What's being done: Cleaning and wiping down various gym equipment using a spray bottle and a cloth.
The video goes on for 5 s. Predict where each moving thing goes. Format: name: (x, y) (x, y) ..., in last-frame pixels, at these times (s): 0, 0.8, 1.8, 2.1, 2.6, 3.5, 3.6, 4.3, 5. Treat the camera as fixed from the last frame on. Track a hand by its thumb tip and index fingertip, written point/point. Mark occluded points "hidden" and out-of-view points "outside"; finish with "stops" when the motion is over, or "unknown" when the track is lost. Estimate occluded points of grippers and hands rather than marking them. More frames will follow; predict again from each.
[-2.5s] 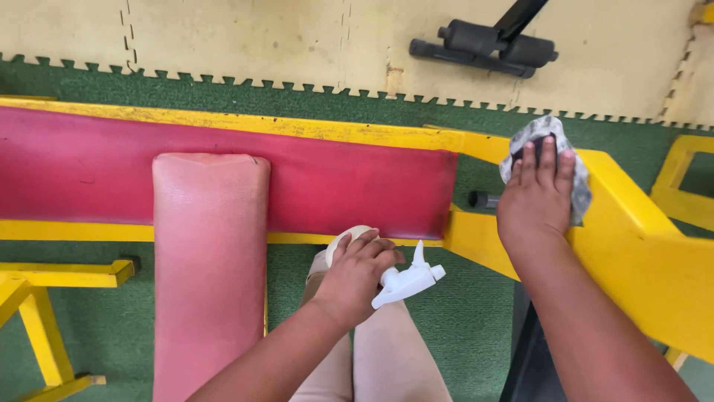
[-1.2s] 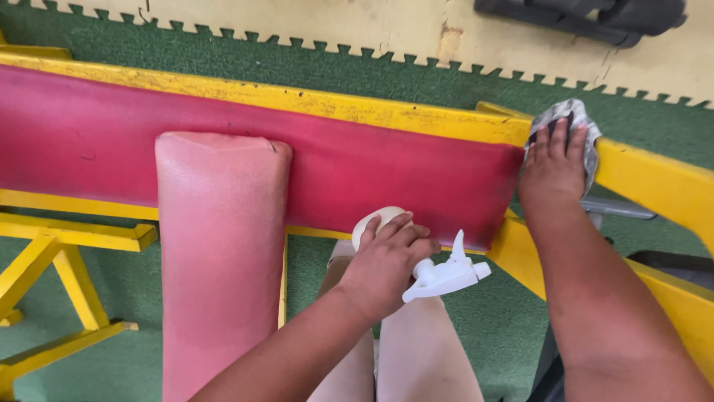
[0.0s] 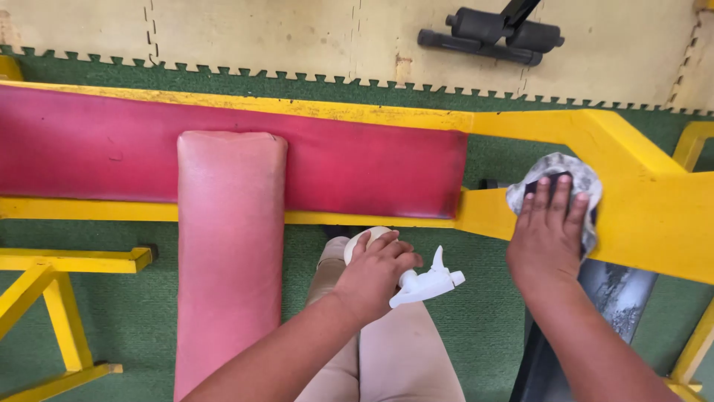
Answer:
white spray bottle: (402, 275) (396, 269) (418, 241) (554, 245) outside hidden hidden hidden hidden
gray and blue cleaning cloth: (557, 195) (471, 240) (514, 227) (651, 241) outside hidden hidden hidden hidden
left hand: (397, 288)/(417, 265) (390, 288)/(413, 254) (419, 262)/(458, 191) (562, 263)/(635, 160) unknown
right hand: (527, 222)/(536, 190) (464, 258)/(448, 241) (532, 257)/(516, 210) (705, 271)/(654, 214) outside unknown

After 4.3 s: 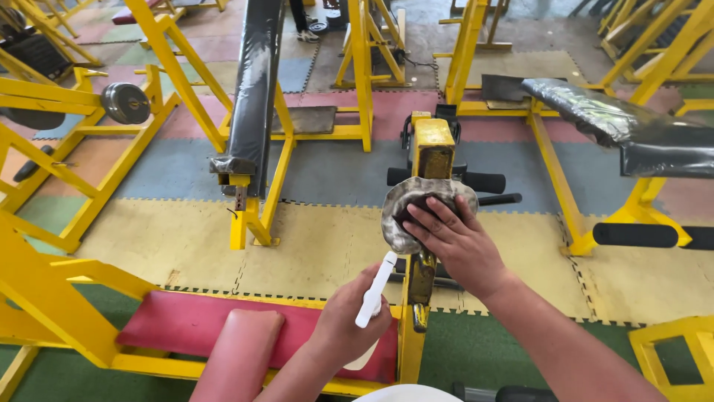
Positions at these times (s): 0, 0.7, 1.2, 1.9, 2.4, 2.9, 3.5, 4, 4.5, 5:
white spray bottle: (371, 304) (375, 303) (378, 310) (379, 313) (374, 314) (368, 312) (384, 325) (403, 341) (434, 350) (436, 359)
gray and blue cleaning cloth: (424, 212) (415, 158) (402, 154) (409, 144) (422, 152) (383, 142) (419, 140) (437, 253) (473, 307) (470, 324)
left hand: (383, 305)/(382, 261) (387, 305)/(388, 258) (390, 313)/(393, 264) (391, 317)/(394, 269) (387, 316)/(389, 267) (383, 316)/(384, 267) (398, 331)/(397, 280) (417, 345)/(417, 297) (451, 355)/(447, 305) (455, 365)/(450, 309)
right hand: (432, 243)/(406, 223) (411, 168)/(415, 149) (398, 154)/(415, 158) (402, 146)/(416, 150) (398, 165)/(410, 164) (377, 151)/(396, 146) (402, 183)/(398, 163) (444, 273)/(437, 253) (477, 293)/(471, 276) (475, 305)/(464, 285)

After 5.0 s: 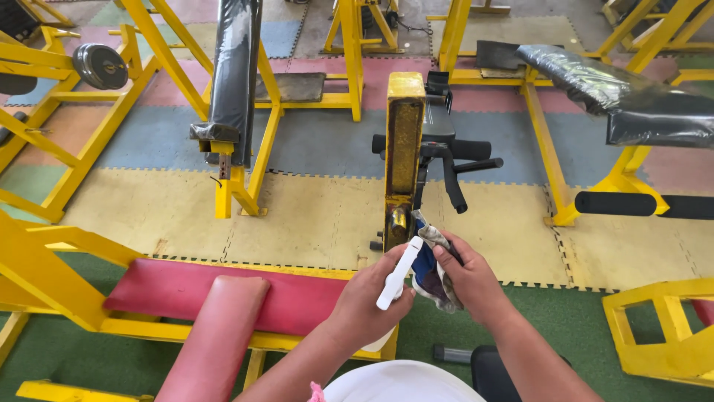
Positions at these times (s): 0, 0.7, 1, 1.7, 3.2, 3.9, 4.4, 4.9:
white spray bottle: (393, 288) (329, 320) (322, 337) (342, 312) (458, 230) (472, 223) (460, 225) (458, 231)
gray and blue cleaning cloth: (434, 266) (393, 283) (386, 317) (394, 296) (482, 199) (498, 177) (456, 85) (438, 159)
left hand: (411, 293)/(409, 243) (345, 325)/(345, 271) (340, 341)/(338, 287) (361, 315)/(356, 260) (469, 223)/(451, 186) (482, 216)/(459, 186) (466, 214)/(446, 179) (464, 223)/(441, 190)
right hand: (439, 246)/(431, 231) (394, 270)/(396, 250) (387, 298)/(386, 276) (397, 281)/(394, 260) (494, 182)/(480, 175) (512, 157)/(499, 151) (457, 99)/(461, 65) (437, 182)/(439, 152)

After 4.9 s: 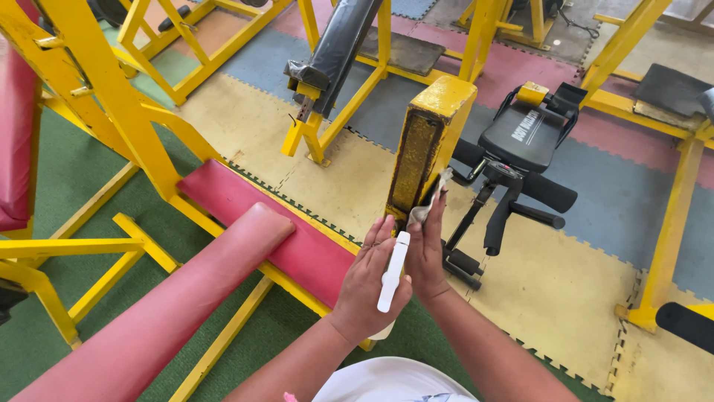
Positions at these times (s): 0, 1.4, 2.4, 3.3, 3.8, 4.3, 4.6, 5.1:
white spray bottle: (390, 284) (381, 296) (266, 356) (217, 377) (221, 385) (224, 387) (224, 385) (226, 377)
gray and blue cleaning cloth: (430, 201) (435, 218) (372, 308) (373, 306) (355, 324) (362, 331) (350, 360) (332, 331)
left hand: (404, 279)/(394, 237) (395, 294)/(402, 257) (280, 359)/(294, 312) (225, 384)/(248, 347) (228, 393)/(251, 354) (228, 395)/(254, 355) (228, 395)/(254, 354) (230, 384)/(251, 349)
right hand: (415, 223)/(436, 194) (447, 198)/(436, 202) (385, 292)/(380, 286) (381, 290)/(371, 284) (376, 299)/(364, 291) (386, 302)/(378, 297) (369, 343)/(358, 338) (321, 353)/(308, 324)

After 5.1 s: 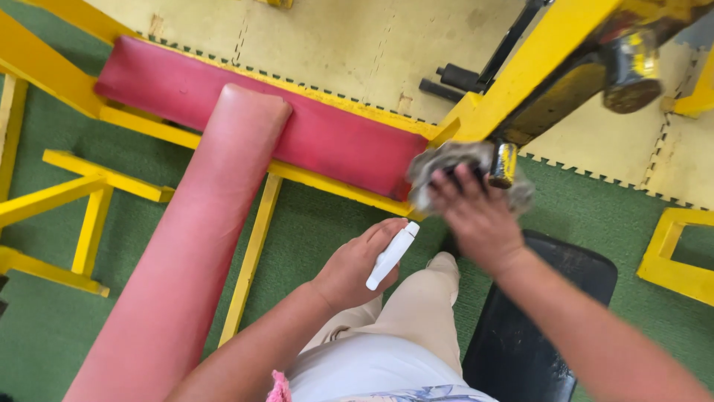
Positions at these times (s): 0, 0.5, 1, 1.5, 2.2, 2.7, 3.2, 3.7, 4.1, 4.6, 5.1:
white spray bottle: (387, 260) (372, 244) (372, 251) (378, 250) (366, 254) (372, 257) (378, 257) (416, 269) (417, 309) (407, 344) (391, 325)
gray and blue cleaning cloth: (466, 179) (465, 178) (453, 178) (496, 133) (472, 149) (476, 146) (437, 171) (468, 158) (445, 187) (419, 213) (426, 202)
left hand: (394, 266)/(406, 223) (383, 252)/(387, 210) (385, 262)/(388, 217) (390, 257)/(394, 215) (382, 264)/(380, 220) (387, 265)/(385, 224) (394, 263)/(385, 222) (435, 276)/(424, 235) (436, 312)/(414, 272) (427, 345)/(399, 307) (409, 329)/(387, 287)
right hand: (456, 206)/(433, 181) (459, 199)/(436, 180) (448, 200)/(433, 180) (465, 150)/(472, 127) (451, 159)/(460, 143) (459, 175)/(454, 152) (445, 196)/(424, 183) (482, 186)/(451, 174) (465, 213)/(435, 204) (439, 236)/(422, 229) (425, 230)/(417, 222)

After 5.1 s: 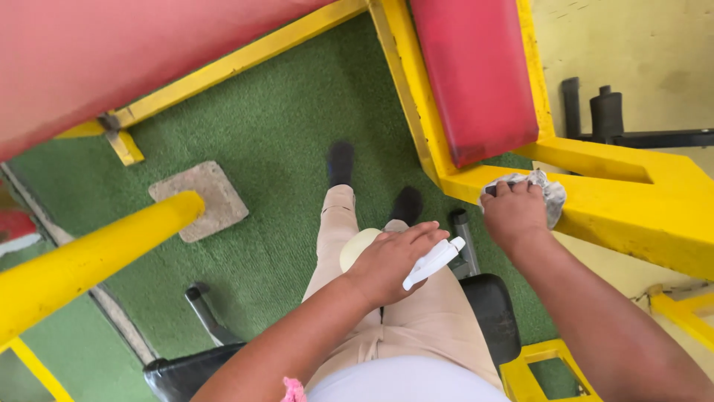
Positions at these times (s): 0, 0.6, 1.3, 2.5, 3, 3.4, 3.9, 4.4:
white spray bottle: (409, 260) (395, 224) (420, 198) (427, 185) (426, 192) (447, 190) (504, 213) (554, 198)
gray and blue cleaning cloth: (527, 195) (469, 218) (640, 244) (480, 211) (508, 208) (506, 212) (694, 233) (617, 230)
left hand: (422, 280)/(444, 232) (403, 248)/(437, 203) (426, 221)/(468, 184) (429, 207)/(466, 180) (424, 215)/(464, 188) (448, 216)/(495, 186) (500, 240)/(581, 208) (546, 225)/(645, 172)
right hand: (496, 213)/(491, 197) (493, 203)/(465, 196) (593, 226)/(614, 215) (461, 216)/(463, 206) (487, 207)/(493, 198) (485, 218)/(491, 206) (656, 224)/(675, 214) (603, 227)/(599, 211)

